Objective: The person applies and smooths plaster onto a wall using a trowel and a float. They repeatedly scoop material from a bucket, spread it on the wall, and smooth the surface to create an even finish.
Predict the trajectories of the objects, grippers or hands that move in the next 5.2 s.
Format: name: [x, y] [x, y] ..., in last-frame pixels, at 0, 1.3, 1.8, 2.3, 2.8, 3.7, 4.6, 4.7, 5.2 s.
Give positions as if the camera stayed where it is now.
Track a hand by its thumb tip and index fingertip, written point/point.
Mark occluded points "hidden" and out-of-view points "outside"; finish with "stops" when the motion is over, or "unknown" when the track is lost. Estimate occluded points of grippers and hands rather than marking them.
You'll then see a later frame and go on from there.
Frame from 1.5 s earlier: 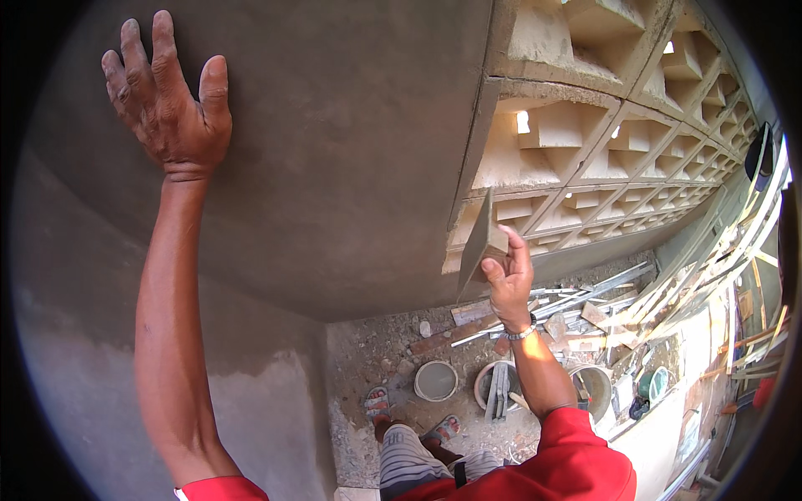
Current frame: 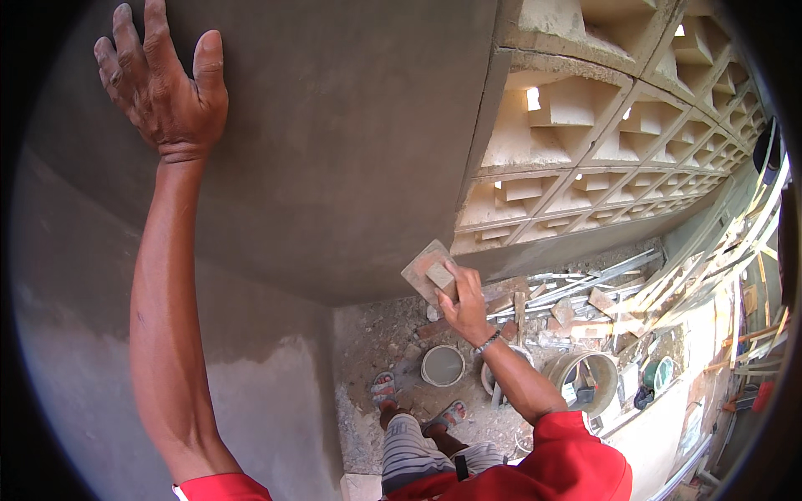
rectangular plastering trowel with wooden handle: [432, 273] [474, 218] [516, 170] [524, 168] [504, 217] [484, 197] [495, 222] [512, 212] [491, 178]
left hand: [225, 29]/outside [227, 32]/outside [216, 33]/outside [220, 33]/outside [222, 33]/outside [193, 44]/outside [190, 44]/outside [188, 42]/outside [230, 27]/outside
right hand: [443, 290]/[450, 258] [473, 235]/[496, 207] [503, 187]/[545, 163] [542, 159]/[543, 131] [514, 213]/[523, 185] [476, 213]/[503, 187] [492, 233]/[517, 211] [502, 222]/[531, 200] [482, 196]/[508, 163]

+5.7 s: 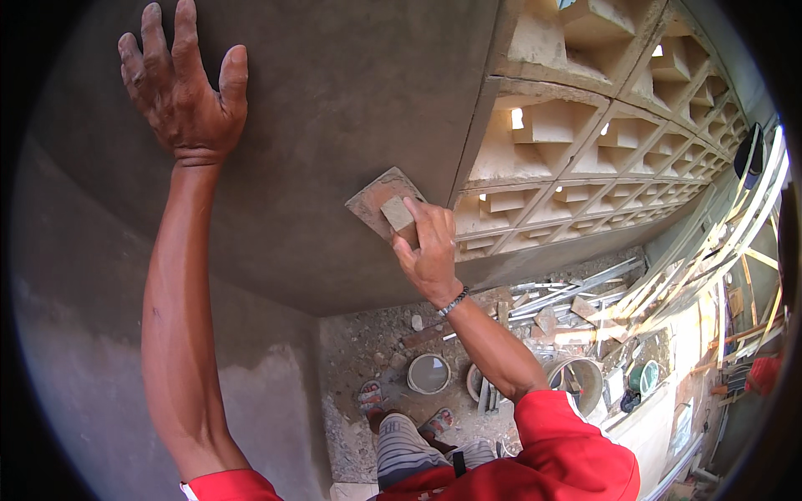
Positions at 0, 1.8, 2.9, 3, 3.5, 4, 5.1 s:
rectangular plastering trowel with wooden handle: [390, 209] [425, 170] [480, 198] [521, 167] [514, 110] [507, 109] [433, 126]
right hand: [406, 226]/[419, 188] [419, 194]/[448, 166] [486, 211]/[504, 165] [536, 181]/[537, 136] [537, 112]/[532, 79] [522, 115]/[524, 82] [422, 162]/[462, 124]

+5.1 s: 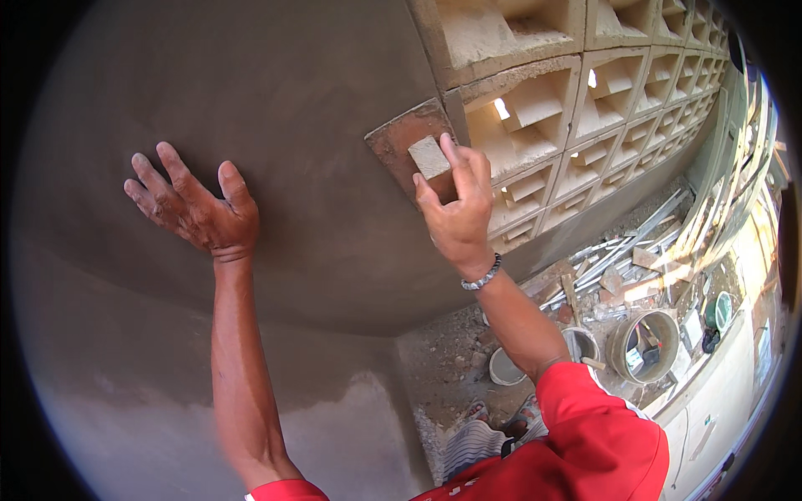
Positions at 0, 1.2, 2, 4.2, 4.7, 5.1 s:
rectangular plastering trowel with wooden handle: [417, 152] [384, 266] [509, 244] [521, 360] [516, 366] [522, 358]
right hand: [421, 186]/[442, 140] [395, 280]/[400, 251] [519, 255]/[526, 217] [522, 350]/[522, 350] [521, 362]/[521, 363] [517, 357]/[518, 352]

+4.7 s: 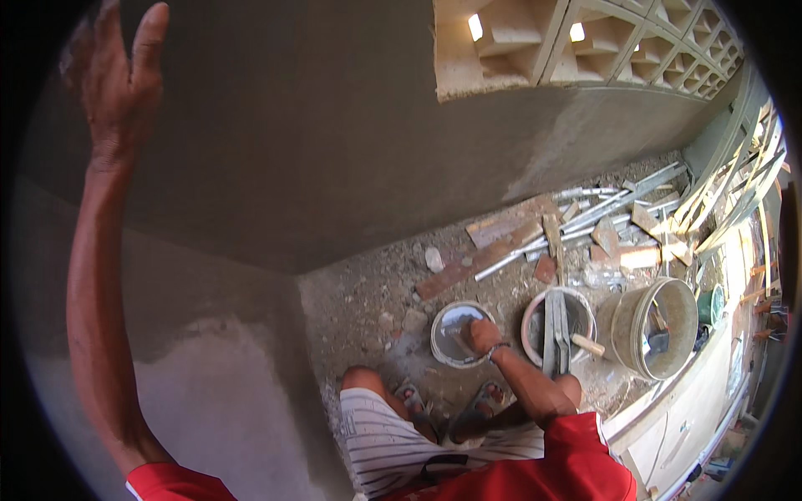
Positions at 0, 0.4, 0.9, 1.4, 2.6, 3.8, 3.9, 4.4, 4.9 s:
rectangular plastering trowel with wooden handle: [464, 334] [474, 322] [513, 188] outside outside [431, 61] [429, 87] outside outside
right hand: [472, 330]/[472, 331] [467, 321]/[469, 314] [521, 182]/[505, 172] unknown

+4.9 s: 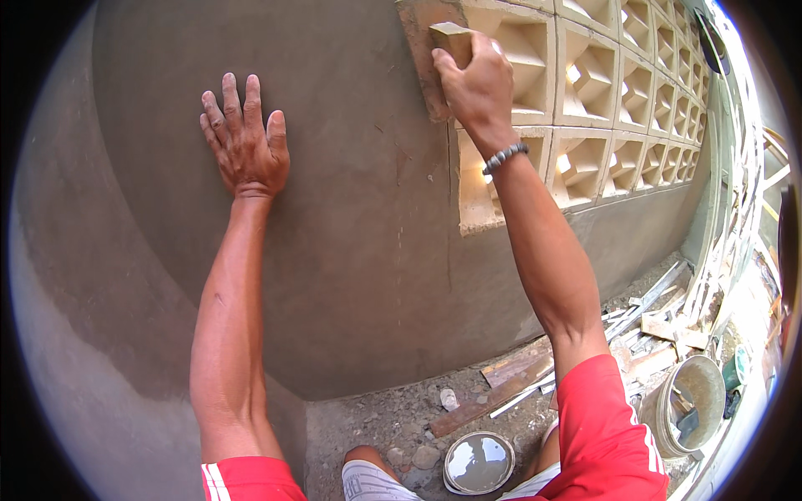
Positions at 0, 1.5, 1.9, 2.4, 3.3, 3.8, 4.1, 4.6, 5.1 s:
rectangular plastering trowel with wooden handle: [439, 53] [462, 70] [464, 114] [463, 189] [399, 151] [412, 83] [373, 212] [401, 217] [483, 201]
right hand: [438, 56]/[463, 35] [472, 50]/[463, 44] [471, 105]/[471, 86] [469, 187]/[476, 161] [399, 185]/[420, 147] [416, 110]/[436, 78] [401, 228]/[395, 186] [416, 246]/[416, 208] [492, 202]/[487, 175]

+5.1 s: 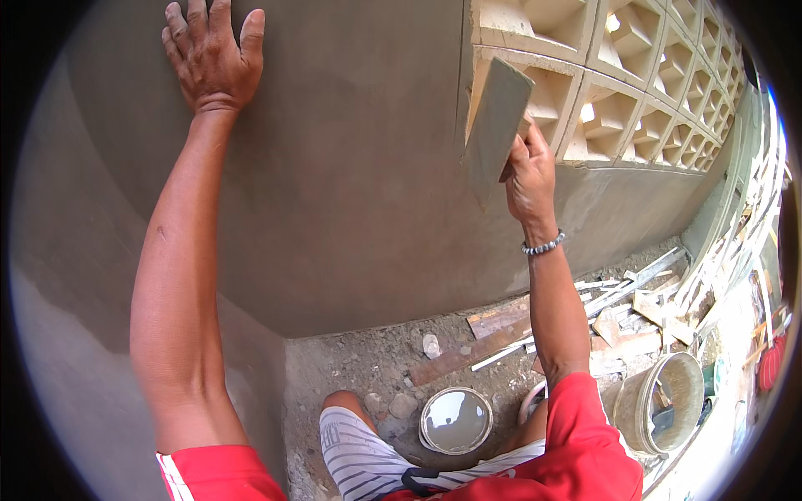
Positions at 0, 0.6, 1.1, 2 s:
rectangular plastering trowel with wooden handle: [497, 130] [477, 116] [473, 128] [511, 137]
right hand: [509, 132]/[505, 104] [490, 111]/[485, 85] [480, 126]/[483, 99] [506, 136]/[526, 111]

